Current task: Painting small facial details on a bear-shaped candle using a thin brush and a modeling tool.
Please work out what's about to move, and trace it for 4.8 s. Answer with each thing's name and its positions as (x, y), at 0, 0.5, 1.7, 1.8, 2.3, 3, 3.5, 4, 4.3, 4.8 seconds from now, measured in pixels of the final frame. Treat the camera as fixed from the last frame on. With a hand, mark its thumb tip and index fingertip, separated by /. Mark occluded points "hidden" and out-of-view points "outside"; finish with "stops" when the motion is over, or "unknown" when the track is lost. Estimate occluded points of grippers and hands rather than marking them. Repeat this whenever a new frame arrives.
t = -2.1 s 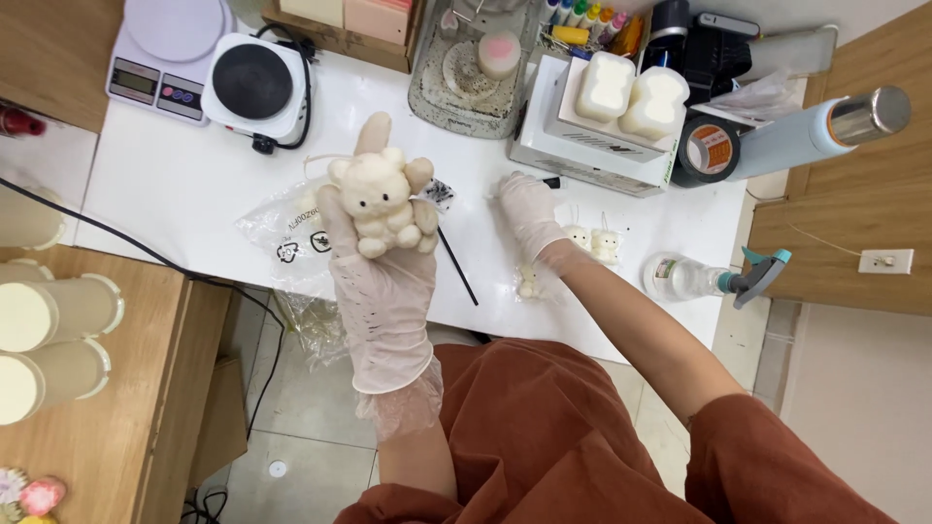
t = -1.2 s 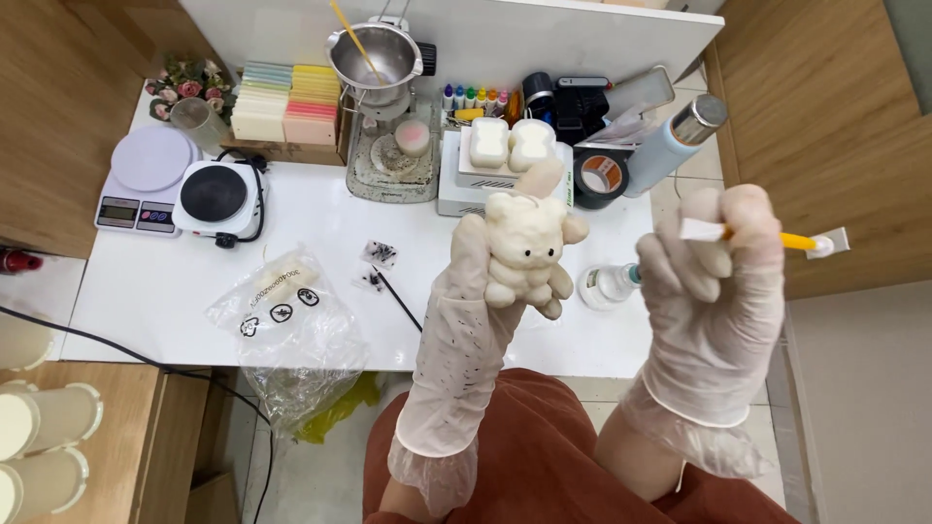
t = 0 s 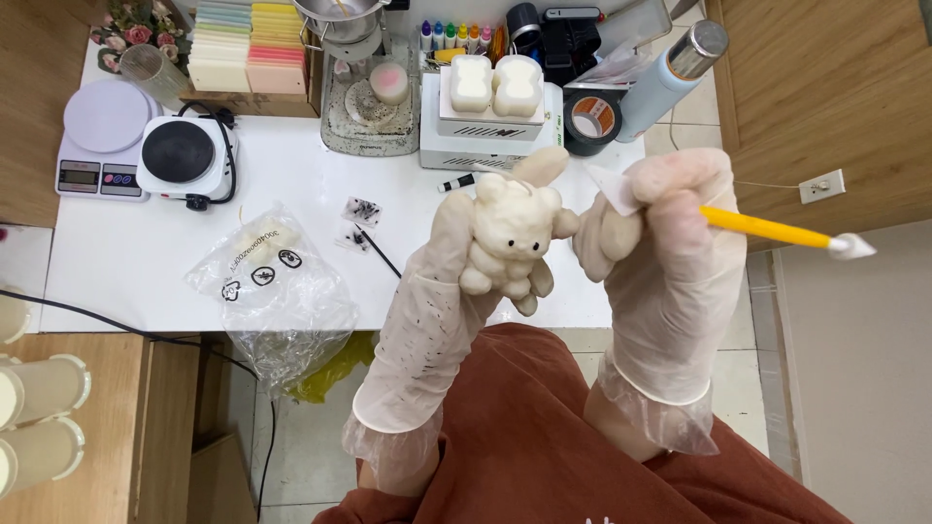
yellow modeling tool with white tips: (735, 221) (725, 180) (770, 164) (769, 167) (751, 169) (747, 168) (745, 167) (744, 165) stops
left hand: (435, 194)/(541, 170) (428, 190)/(541, 196) (451, 195)/(542, 193) (453, 199)/(540, 217) (460, 196)/(552, 201) (456, 198)/(552, 202) (459, 198)/(552, 190) (458, 198)/(548, 205) stops
right hand: (704, 193)/(660, 210) (684, 182)/(649, 161) (701, 203)/(627, 239) (700, 203)/(627, 236) (675, 208)/(614, 235) (670, 211)/(611, 234) (668, 209)/(610, 235) (672, 207)/(611, 234) stops

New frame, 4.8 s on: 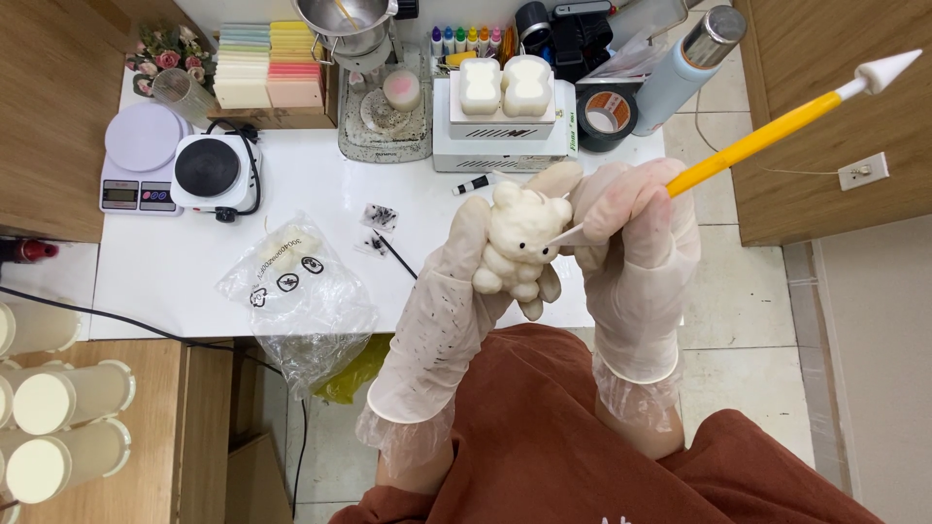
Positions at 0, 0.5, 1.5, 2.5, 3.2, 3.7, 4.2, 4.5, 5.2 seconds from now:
large white bear-shaped candle: (521, 240) (470, 143) (533, 173) (563, 215) (564, 219) (559, 219) (562, 222) (561, 221) (547, 207)
yellow modeling tool with white tips: (740, 150) (678, 320) (851, 218) (844, 210) (847, 216) (848, 219) (849, 226) (849, 225) (842, 256)
left hand: (456, 197)/(553, 201) (418, 135)/(485, 133) (447, 144)/(554, 134) (487, 178)/(592, 141) (486, 185)/(593, 154) (484, 191)/(587, 181) (482, 190)/(604, 191) (481, 189)/(592, 183) (468, 178)/(571, 121)
right hand: (666, 196)/(610, 228) (584, 283)/(558, 259) (773, 228)/(698, 219) (741, 205)/(675, 221) (741, 213)/(684, 216) (743, 218)/(682, 222) (746, 224)/(681, 224) (744, 220)/(684, 223) (741, 240)/(676, 227)

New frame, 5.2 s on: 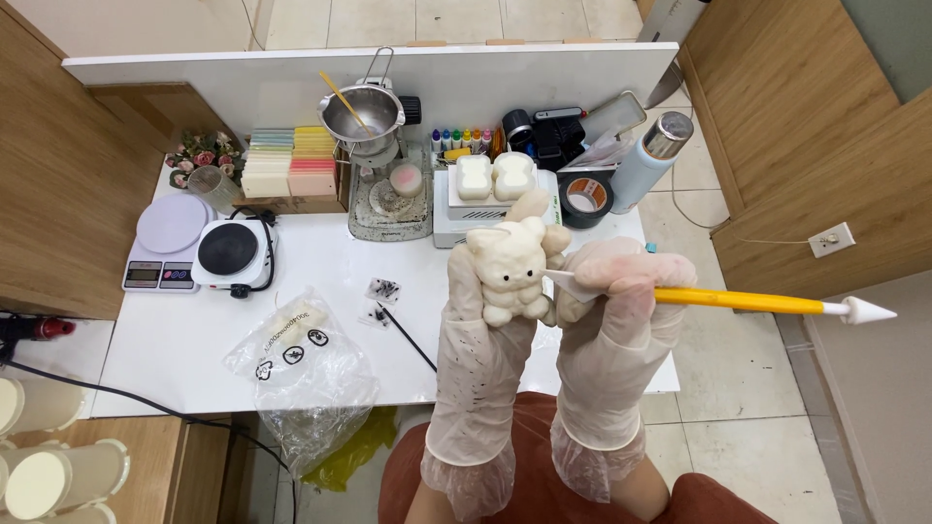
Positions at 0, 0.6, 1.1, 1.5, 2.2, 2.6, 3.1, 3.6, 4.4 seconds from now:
large white bear-shaped candle: (510, 272) (512, 271) (513, 270) (513, 269) (509, 271) (500, 271) (316, 285) (240, 308) (220, 311)
yellow modeling tool with white tips: (717, 298) (716, 305) (714, 303) (715, 303) (713, 282) (706, 270) (808, 291) (785, 272) (511, 265)
left hand: (445, 251)/(525, 207) (443, 254)/(533, 232) (445, 252)/(535, 223) (447, 250)/(531, 212) (441, 246)/(530, 208) (430, 244)/(521, 219) (249, 277)/(327, 227) (173, 312)/(239, 256) (155, 323)/(215, 267)
right hand: (643, 289)/(605, 283) (635, 291)/(600, 285) (636, 292)/(600, 287) (635, 292)/(603, 286) (649, 266)/(611, 275) (656, 264)/(611, 277) (788, 263)/(753, 244) (776, 243)/(744, 235) (461, 261)/(468, 255)

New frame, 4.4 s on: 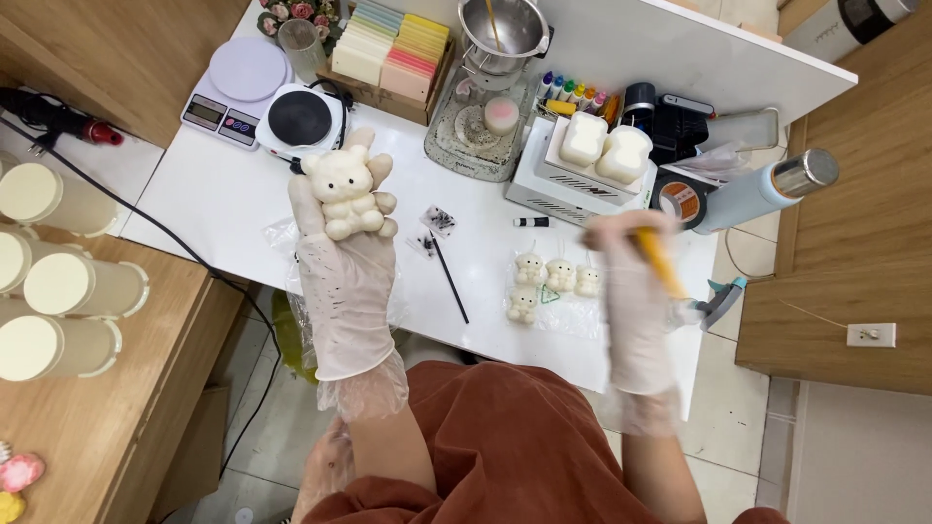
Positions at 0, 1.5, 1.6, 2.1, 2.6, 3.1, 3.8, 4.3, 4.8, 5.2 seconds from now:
large white bear-shaped candle: (345, 192) (608, 206) (596, 213) (584, 301) (690, 307) (684, 311) (681, 321) stops
yellow modeling tool with white tips: (655, 259) (298, 381) (294, 395) (759, 304) outside outside outside outside outside outside
thin black paintbrush: (450, 278) (289, 394) (253, 431) hidden hidden hidden hidden hidden hidden hidden
left hand: (284, 181)/(352, 141) (285, 455)/(284, 441) (284, 465)/(281, 455) (507, 253)/(621, 253) (634, 248)/(734, 250) (636, 254)/(715, 264) (644, 257)/(715, 275) (651, 269)/(719, 268) (639, 269)/(710, 291) (642, 268)/(711, 276)
right hand: (601, 234)/(606, 229) (291, 348)/(297, 353) (298, 342)/(302, 352) (766, 252)/(713, 227) outside/(898, 369) (898, 342)/(814, 339) (902, 368)/(797, 352) (878, 364)/(782, 353) stops

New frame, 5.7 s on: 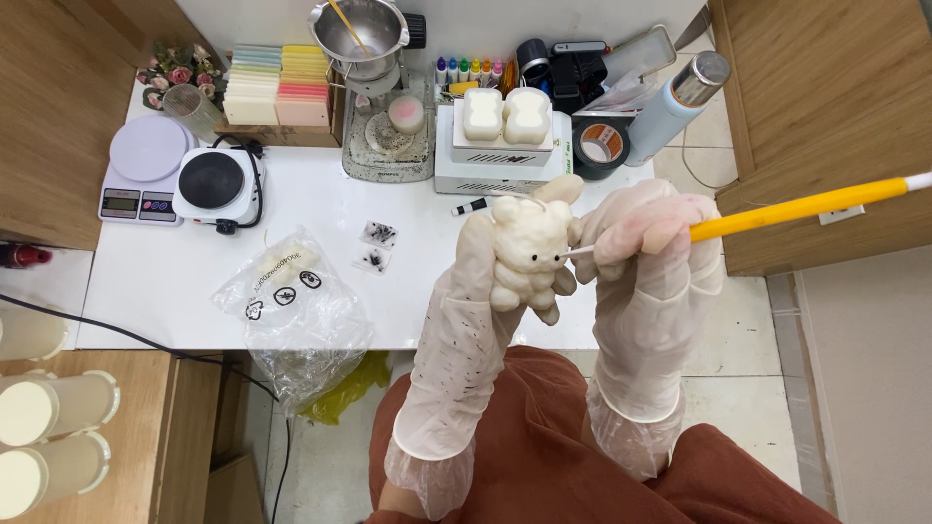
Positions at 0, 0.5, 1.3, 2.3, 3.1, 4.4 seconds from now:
large white bear-shaped candle: (529, 253) (527, 253) (527, 251) (526, 248) (530, 262) (515, 104)
yellow modeling tool with white tips: (757, 218) (758, 217) (762, 210) (763, 228) (774, 264) (706, 350)
left hand: (460, 219)/(559, 227) (456, 220)/(560, 220) (457, 214)/(563, 219) (463, 206)/(564, 201) (457, 222)/(562, 235) (487, 98)/(492, 54)
right hand: (682, 229)/(621, 257) (684, 228)/(621, 256) (686, 220)/(626, 256) (690, 230)/(636, 252) (693, 275)/(636, 274) (562, 278)/(555, 274)

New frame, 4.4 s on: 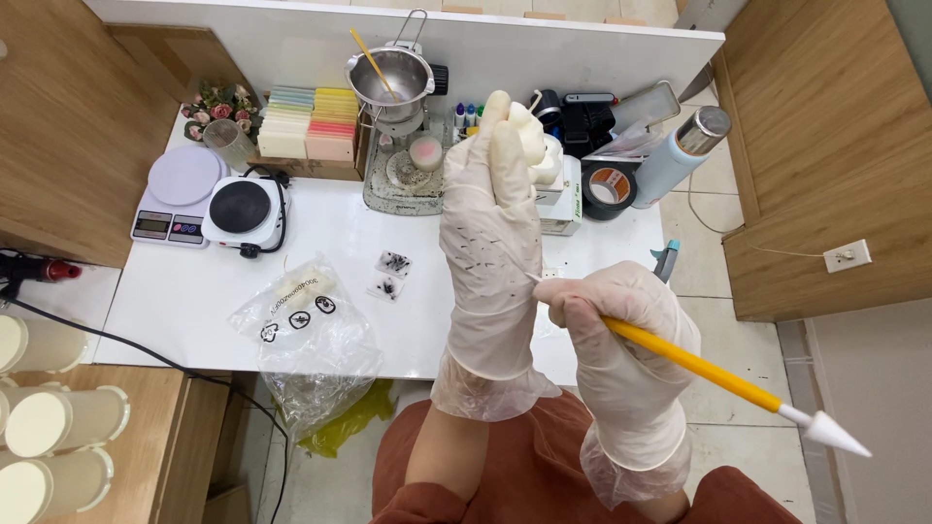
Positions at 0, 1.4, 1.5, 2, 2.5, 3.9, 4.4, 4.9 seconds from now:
large white bear-shaped candle: (530, 143) (541, 129) (567, 86) (639, 154) (621, 152) (612, 167) stops
yellow modeling tool with white tips: (699, 367) (820, 200) outside outside outside outside outside outside
left hand: (505, 136)/(512, 101) outside outside (538, 50)/(738, 23) (520, 75)/(687, 72) (509, 96)/(662, 110) (508, 98)/(663, 118) (505, 109)/(641, 120)
right hand: (567, 296)/(561, 293) (745, 144)/(690, 128) (837, 128)/(750, 104) outside/(888, 198) outside/(856, 210) outside/(803, 228) outside/(788, 235) outside/(803, 230)

